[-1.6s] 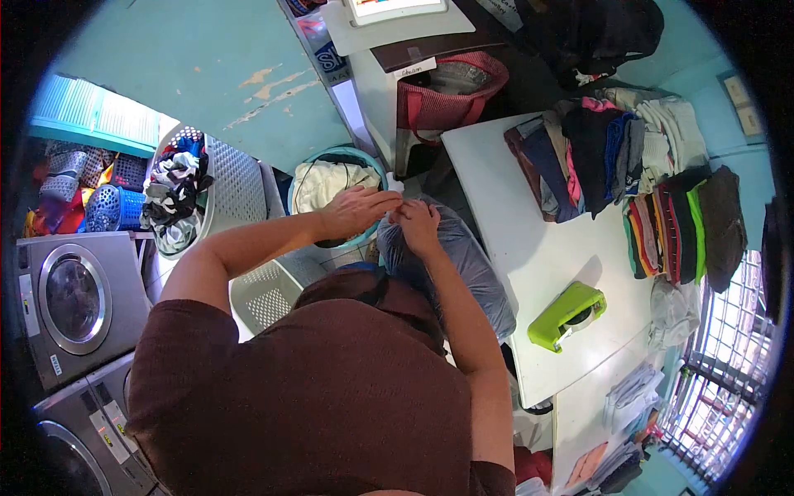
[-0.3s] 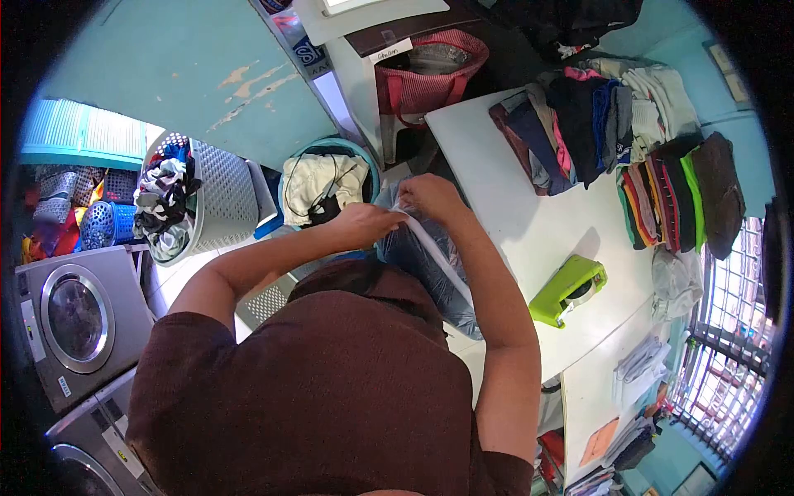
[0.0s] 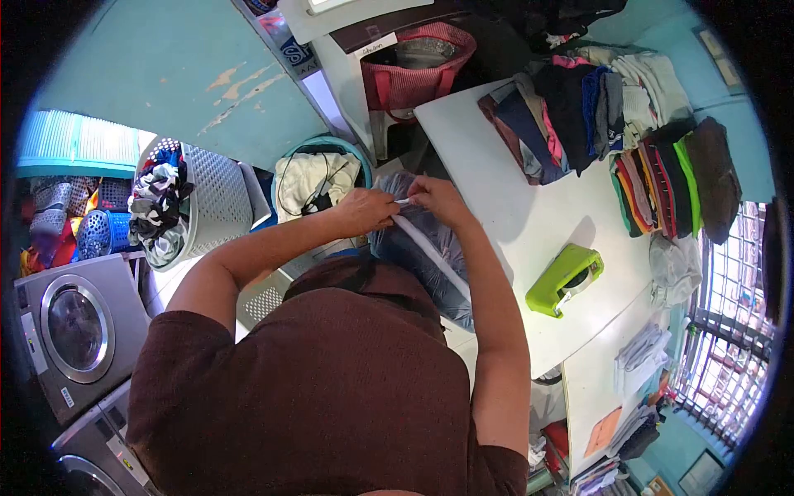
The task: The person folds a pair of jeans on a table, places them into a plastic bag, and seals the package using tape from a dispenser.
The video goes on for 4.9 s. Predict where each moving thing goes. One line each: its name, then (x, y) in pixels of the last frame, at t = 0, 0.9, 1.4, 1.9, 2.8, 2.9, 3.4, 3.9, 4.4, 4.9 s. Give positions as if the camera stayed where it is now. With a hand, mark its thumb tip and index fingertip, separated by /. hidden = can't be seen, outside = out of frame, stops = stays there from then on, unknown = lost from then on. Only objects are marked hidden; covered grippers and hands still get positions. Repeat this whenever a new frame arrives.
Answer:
clear plastic bag of folded dark clothes: (424, 248) (446, 250) (451, 252) (452, 250) (451, 261) (452, 261) (450, 261) (444, 253) (430, 249) (432, 249)
left hand: (388, 222)/(391, 213) (392, 218)/(397, 214) (393, 218)/(396, 213) (395, 215)/(397, 211) (398, 220)/(397, 218) (397, 221)/(398, 219) (399, 220)/(398, 219) (397, 215)/(399, 215) (397, 215)/(400, 212) (398, 210)/(408, 197)
right hand: (413, 200)/(413, 194) (421, 234)/(419, 226) (414, 239)/(419, 235) (420, 239)/(421, 233) (566, 301)/(556, 302) (565, 303)/(559, 302) (540, 326)/(537, 324) (538, 332)/(539, 332) (402, 218)/(408, 216) (398, 219)/(409, 215)

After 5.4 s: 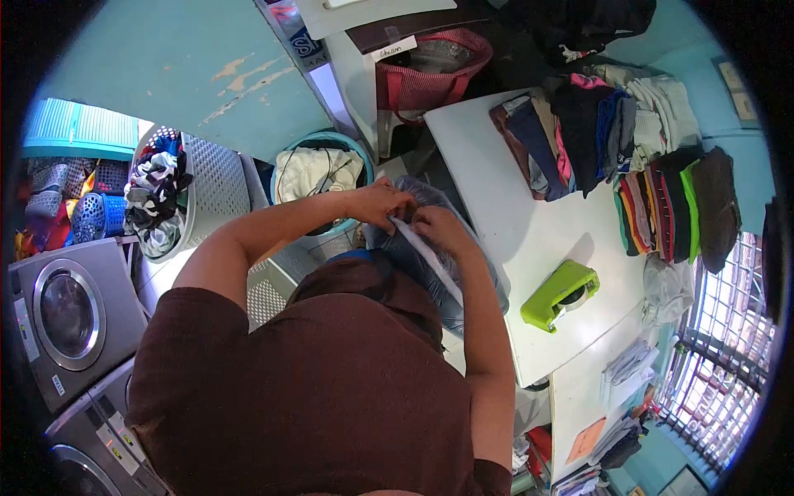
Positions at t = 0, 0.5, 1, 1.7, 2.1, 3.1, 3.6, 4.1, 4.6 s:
clear plastic bag of folded dark clothes: (434, 254) (438, 253) (450, 269) (450, 269) (450, 269) (435, 246) (441, 251) (442, 251) (448, 253)
left hand: (393, 234)/(411, 210) (388, 237)/(417, 214) (434, 212)/(457, 184) (456, 226)/(482, 212) (439, 207)/(464, 193) (367, 205)/(380, 186) (385, 237)/(406, 210) (387, 232)/(404, 210) (417, 236)/(441, 214)
right hand: (411, 229)/(418, 225) (426, 226)/(455, 190) (568, 322)/(572, 319) (561, 328)/(554, 325) (534, 335)/(528, 333) (413, 220)/(415, 228) (412, 229)/(415, 234) (410, 238)/(428, 223) (485, 285)/(495, 275)

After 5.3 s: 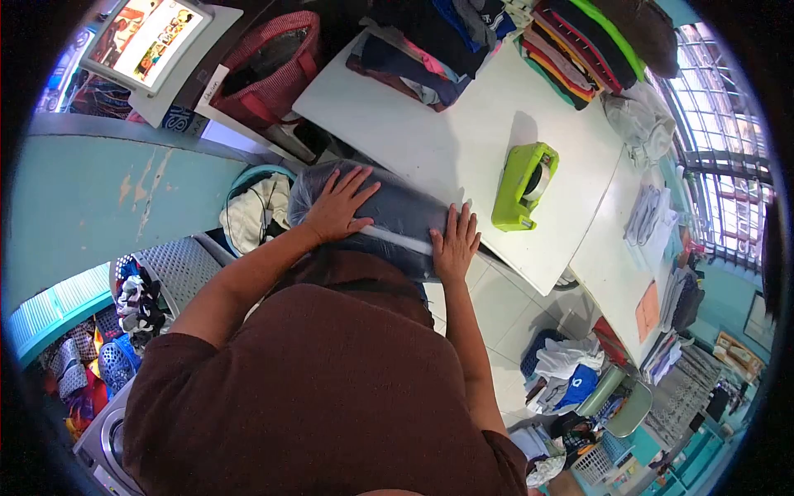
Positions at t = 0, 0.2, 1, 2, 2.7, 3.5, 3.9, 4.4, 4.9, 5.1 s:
clear plastic bag of folded dark clothes: (378, 219) (378, 221) (392, 225) (370, 238) (361, 263) hidden hidden hidden hidden (606, 290)
left hand: (373, 221)/(376, 183) (384, 228)/(391, 186) (367, 172)/(370, 143) unknown

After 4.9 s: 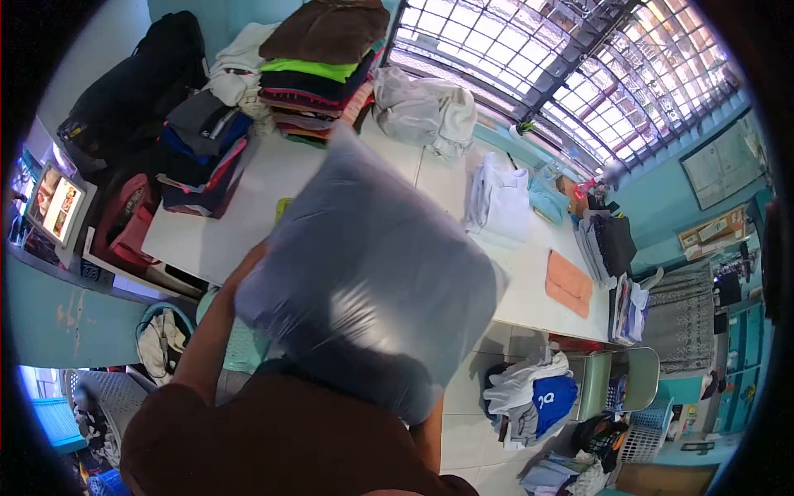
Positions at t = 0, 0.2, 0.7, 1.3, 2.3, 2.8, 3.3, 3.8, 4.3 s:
clear plastic bag of folded dark clothes: hidden (419, 291) (413, 246) (405, 191) (419, 197) (425, 197) (412, 177) (401, 175) (401, 191)

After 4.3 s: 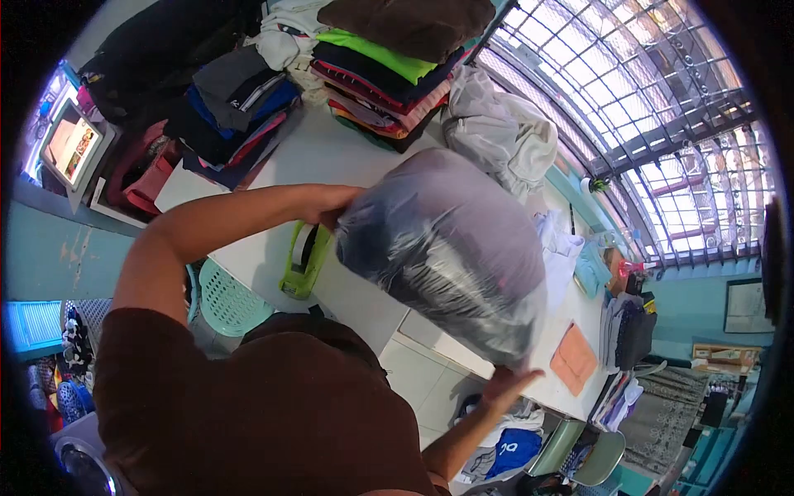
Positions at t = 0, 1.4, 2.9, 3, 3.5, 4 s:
clear plastic bag of folded dark clothes: (444, 254) (452, 217) (288, 284) stops
left hand: (377, 194)/(380, 211) (398, 133)/(404, 159) (259, 223)/(246, 200) (250, 239)/(236, 220) (256, 258)/(255, 249) (269, 253)/(286, 251)
right hand: (545, 374)/(526, 338) (522, 200)/(545, 195) (416, 353)/(253, 213) outside/(110, 464) (124, 338)/(98, 245) (321, 320)/(328, 289)

